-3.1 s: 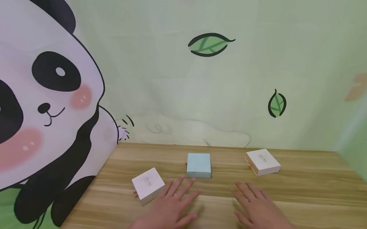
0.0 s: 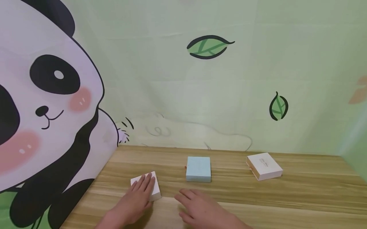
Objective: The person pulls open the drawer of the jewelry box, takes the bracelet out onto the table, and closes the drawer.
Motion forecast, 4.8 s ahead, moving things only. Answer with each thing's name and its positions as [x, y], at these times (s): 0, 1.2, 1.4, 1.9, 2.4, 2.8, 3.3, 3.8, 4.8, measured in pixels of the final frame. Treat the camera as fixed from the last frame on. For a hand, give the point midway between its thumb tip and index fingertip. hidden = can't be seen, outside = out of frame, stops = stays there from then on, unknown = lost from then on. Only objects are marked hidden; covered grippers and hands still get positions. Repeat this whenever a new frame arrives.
white jewelry box with drawer: [146, 187] [144, 184] [144, 184] [144, 184] [142, 179] [142, 178] [143, 179] stops
right hand: [176, 196] [170, 193] [168, 192] [169, 193] stops

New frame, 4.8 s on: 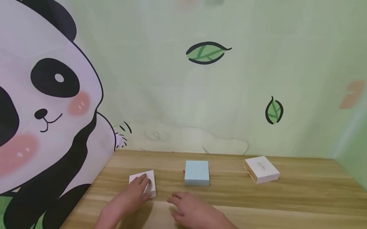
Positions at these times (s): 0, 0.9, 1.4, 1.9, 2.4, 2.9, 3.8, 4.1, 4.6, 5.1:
right hand: [169, 199] [166, 186] [168, 182] [166, 174] [160, 176] [160, 179] stops

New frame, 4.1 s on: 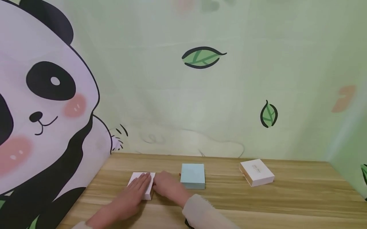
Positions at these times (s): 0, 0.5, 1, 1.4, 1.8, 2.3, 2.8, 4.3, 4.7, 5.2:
right hand: [155, 181] [157, 180] [156, 183] [157, 180] [160, 183] [163, 184] [169, 183] [161, 175] stops

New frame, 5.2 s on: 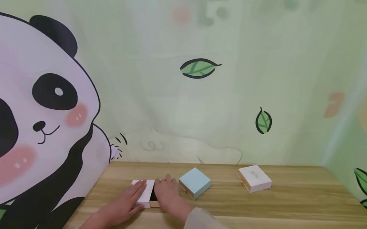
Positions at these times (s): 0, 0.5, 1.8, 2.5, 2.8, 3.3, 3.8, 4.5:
pale lilac bangle bracelet: hidden hidden [158, 193] [155, 205] [153, 223] [150, 225] [151, 221] [149, 219]
right hand: [160, 184] [160, 183] [162, 182] [160, 189] [155, 202] [158, 207] [160, 204] [158, 201]

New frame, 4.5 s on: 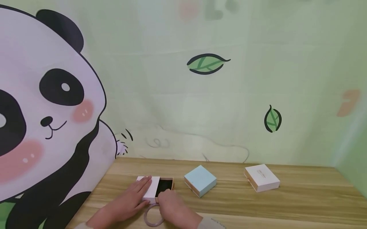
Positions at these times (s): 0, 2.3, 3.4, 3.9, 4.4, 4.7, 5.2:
right hand: [163, 198] [172, 195] [172, 195] stops

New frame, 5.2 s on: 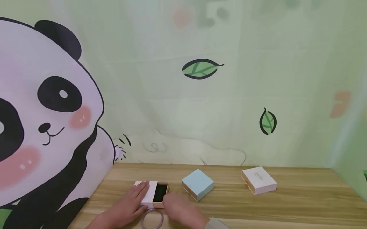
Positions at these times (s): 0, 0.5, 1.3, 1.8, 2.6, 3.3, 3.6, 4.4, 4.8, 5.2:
right hand: [169, 202] [166, 201] [161, 200] [157, 199] unknown

